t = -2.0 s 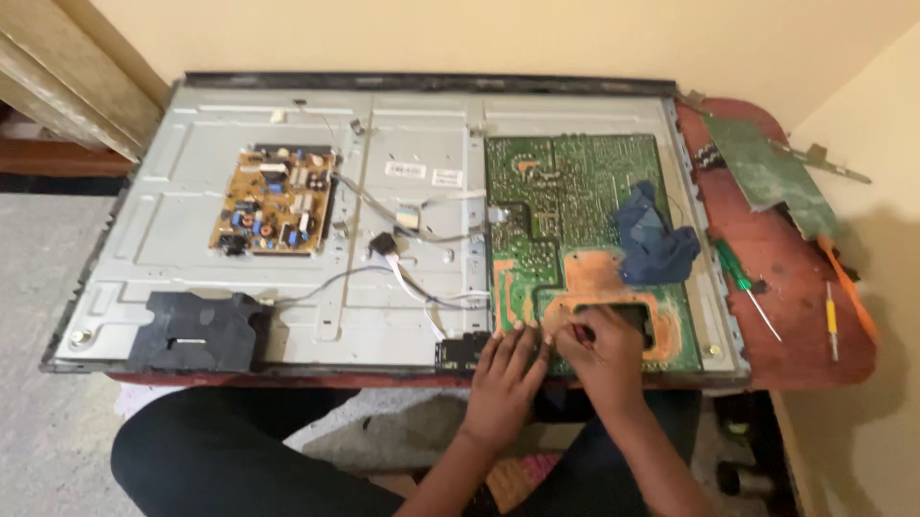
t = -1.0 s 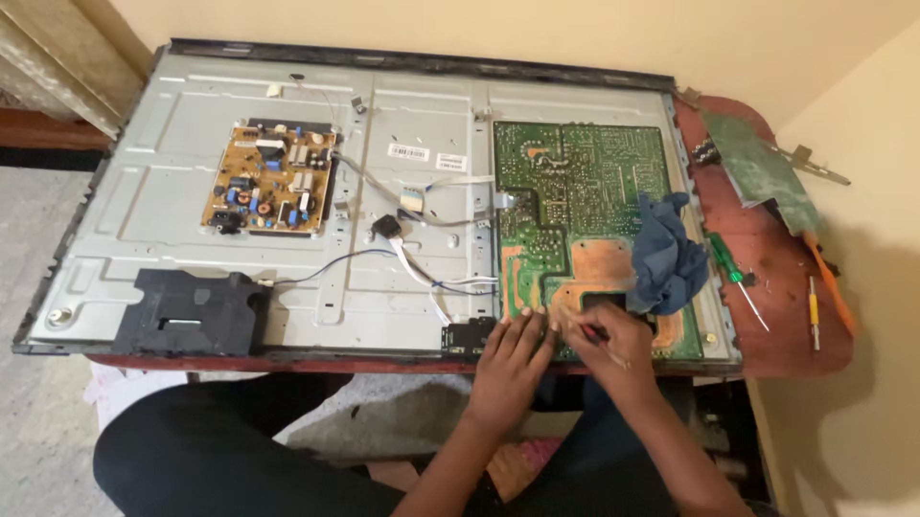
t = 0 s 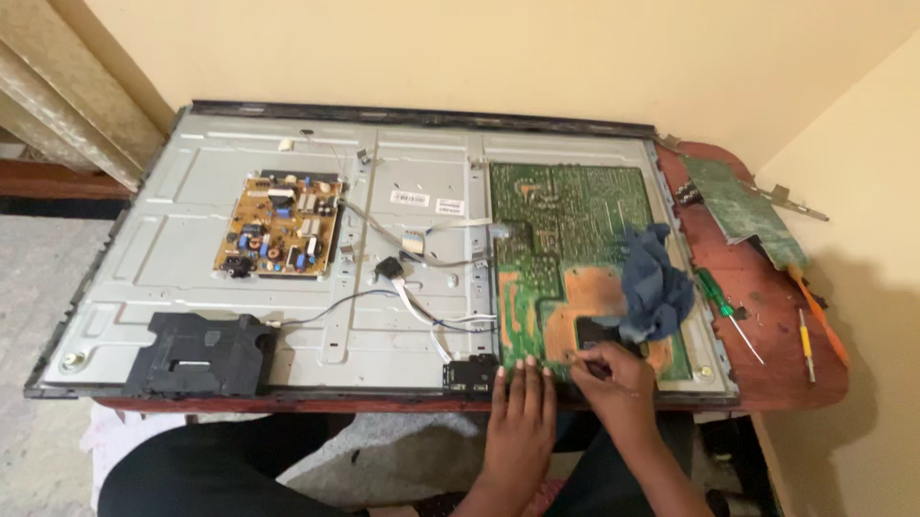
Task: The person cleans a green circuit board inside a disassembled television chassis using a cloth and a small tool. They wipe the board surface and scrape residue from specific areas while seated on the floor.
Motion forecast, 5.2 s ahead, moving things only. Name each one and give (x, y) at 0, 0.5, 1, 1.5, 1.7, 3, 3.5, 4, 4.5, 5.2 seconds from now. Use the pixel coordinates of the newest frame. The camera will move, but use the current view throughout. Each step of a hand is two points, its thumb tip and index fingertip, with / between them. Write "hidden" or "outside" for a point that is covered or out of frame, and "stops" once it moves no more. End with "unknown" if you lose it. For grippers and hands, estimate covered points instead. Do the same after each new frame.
blue cloth: (654, 284) (654, 284) (566, 279) (571, 292) (598, 258) (575, 356) (713, 309) (712, 163) (592, 197) (592, 197)
small red and black scraper tool: (597, 368) (673, 367) (589, 319) hidden hidden (609, 399) (779, 346) (731, 369) (692, 388) (711, 365)
left hand: (544, 409)/(543, 366) (546, 414)/(545, 367) (542, 407)/(538, 369) (542, 415)/(543, 370) (540, 418)/(545, 372) (530, 428)/(545, 384) (533, 413)/(547, 385) (523, 406)/(532, 382) (583, 378)/(558, 349) (626, 309)/(604, 264)
right hand: (578, 370)/(583, 361) (668, 325)/(664, 304) (590, 338)/(560, 306) (598, 331)/(564, 304) (585, 297)/(576, 280) (610, 422)/(570, 375) (741, 350)/(736, 302) (672, 229)/(662, 206) (749, 370)/(679, 361) (687, 362)/(688, 350)

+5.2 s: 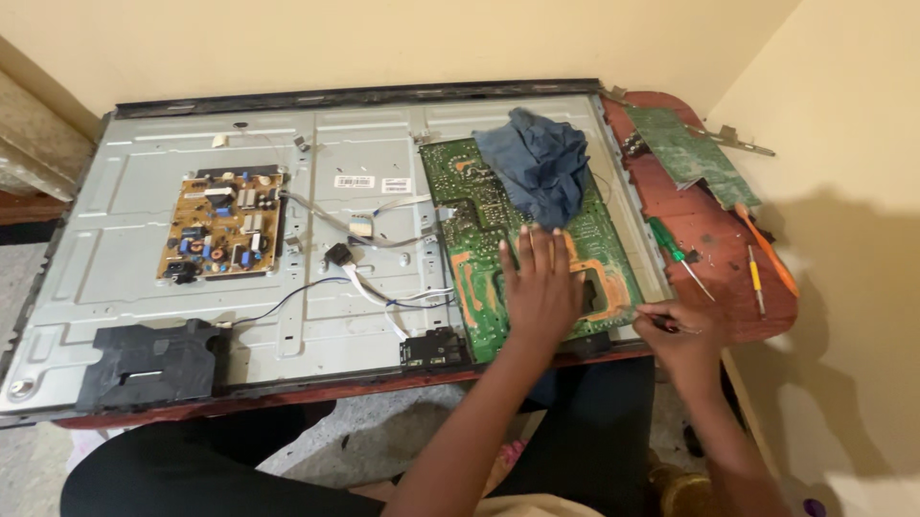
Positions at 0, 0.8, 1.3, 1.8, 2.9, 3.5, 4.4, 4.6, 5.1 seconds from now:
green circuit board with copper patches: (528, 240) (528, 237) (521, 234) (522, 223) stops
small red and black scraper tool: (663, 320) (656, 296) (649, 301) (627, 261) (631, 265) (638, 281) (628, 262) (641, 288) (640, 284)
left hand: (576, 276)/(550, 232) (572, 285)/(557, 240) (585, 288)/(574, 258) (597, 296)/(582, 245) (601, 294)/(586, 247) (600, 294)/(584, 248) (600, 298)/(586, 251) (601, 298)/(587, 248) (595, 291)/(588, 248)
right hand: (640, 320)/(641, 308) (640, 303)/(636, 300) (629, 304)/(629, 293) (611, 271)/(609, 265) (620, 281)/(617, 275) (619, 274)/(619, 274) (621, 278)/(619, 273) (627, 293)/(621, 288) (625, 295)/(626, 291)

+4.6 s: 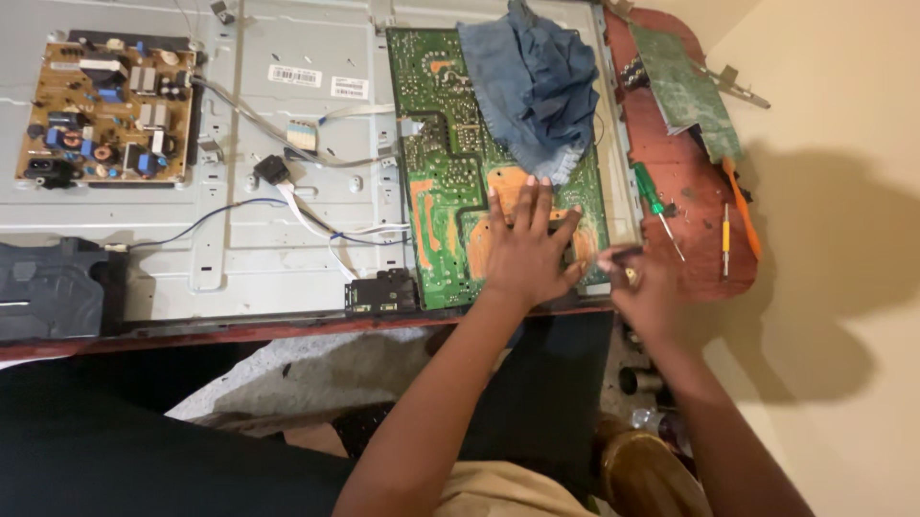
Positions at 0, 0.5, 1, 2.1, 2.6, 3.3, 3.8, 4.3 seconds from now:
small red and black scraper tool: (622, 258) (623, 255) (612, 262) (635, 272) (632, 239) (617, 210) (616, 207) (621, 229)
left hand: (581, 267)/(574, 208) (576, 260)/(574, 208) (573, 262)/(572, 209) (575, 262)/(573, 207) (575, 258)/(572, 206) (572, 255)/(569, 203) stops
right hand: (607, 263)/(601, 256) (605, 266)/(606, 260) (594, 270)/(595, 264) (605, 269)/(603, 255) (607, 247)/(614, 240) (596, 230)/(604, 214) (604, 231)/(604, 225) (609, 224)/(603, 218)

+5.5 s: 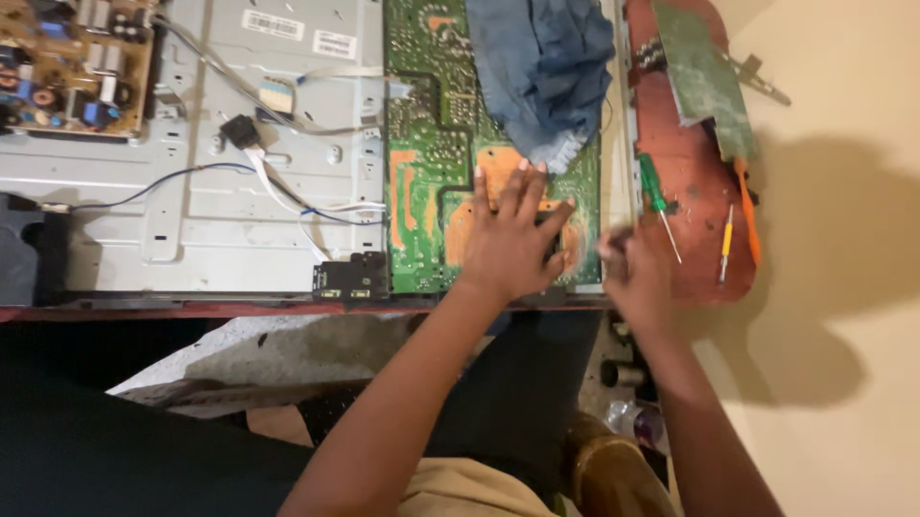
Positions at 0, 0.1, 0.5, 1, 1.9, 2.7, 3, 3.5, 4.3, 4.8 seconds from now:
small red and black scraper tool: (620, 237) (620, 211) (620, 215) (627, 260) (639, 249) (618, 250) (641, 235) (613, 230) (612, 204) (625, 235)
right hand: (610, 241)/(609, 238) (612, 248)/(609, 239) (611, 251)/(611, 243) (608, 248)/(607, 242) (608, 267)/(612, 260) (593, 251)/(594, 244) (604, 252)/(603, 245) (593, 236)/(589, 231) (599, 231)/(594, 228) (610, 234)/(597, 223)

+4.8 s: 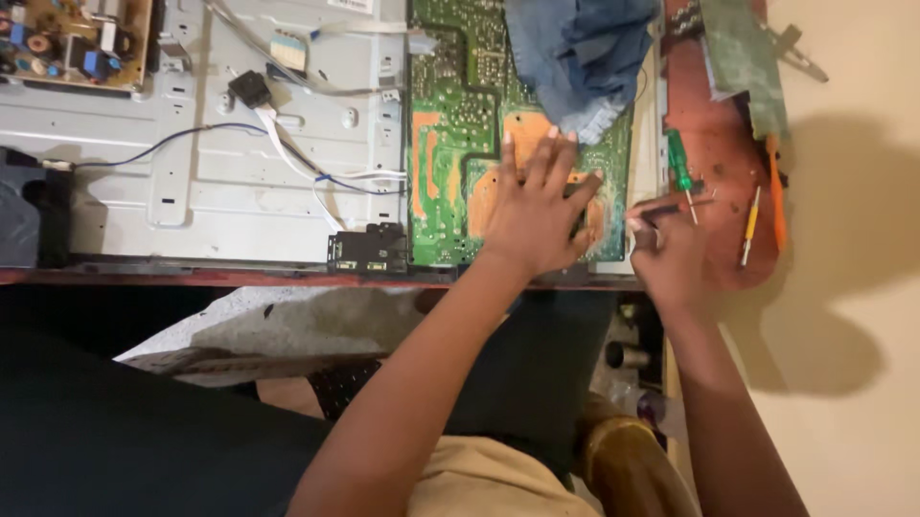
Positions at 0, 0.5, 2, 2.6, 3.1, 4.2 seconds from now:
small red and black scraper tool: (661, 211) (657, 189) (691, 215) (683, 222) (670, 219) (784, 230)
left hand: (590, 231)/(595, 170) (593, 232)/(593, 170) (592, 235)/(608, 172) (588, 239)/(605, 174) (592, 237)/(606, 175) (602, 237)/(620, 173)
right hand: (645, 209)/(632, 198) (636, 216)/(634, 210) (644, 217)/(634, 204) (638, 230)/(641, 207) (641, 225)/(644, 216) (727, 231)/(735, 234)

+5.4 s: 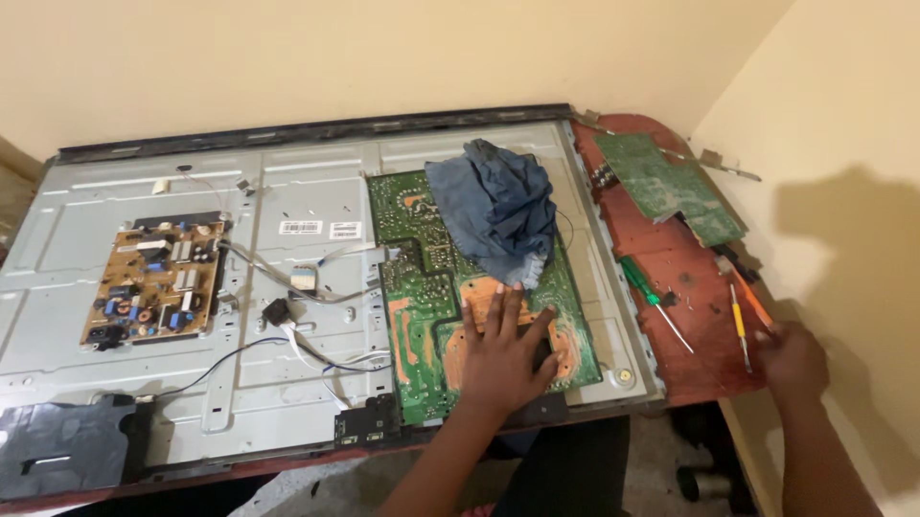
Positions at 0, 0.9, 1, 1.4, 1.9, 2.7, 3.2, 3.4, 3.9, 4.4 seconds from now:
orange toothbrush: (750, 297) (566, 381) (593, 381) (589, 405) (617, 406) (613, 424) (649, 357) (595, 382) (646, 357) (578, 297)
left hand: (557, 356)/(549, 308) (530, 327)/(513, 286) (533, 327)/(515, 286) (534, 328)/(516, 288) (535, 328)/(515, 286) (534, 325)/(515, 283) (532, 327)/(512, 286) stops
right hand: (758, 331)/(774, 333) (593, 437)/(592, 400) (623, 418)/(625, 397) (620, 448)/(624, 413) (642, 457)/(640, 414) (652, 475)/(651, 449) (653, 419)/(660, 404) (629, 428)/(627, 395) (648, 403)/(653, 386) (648, 315)/(648, 305)

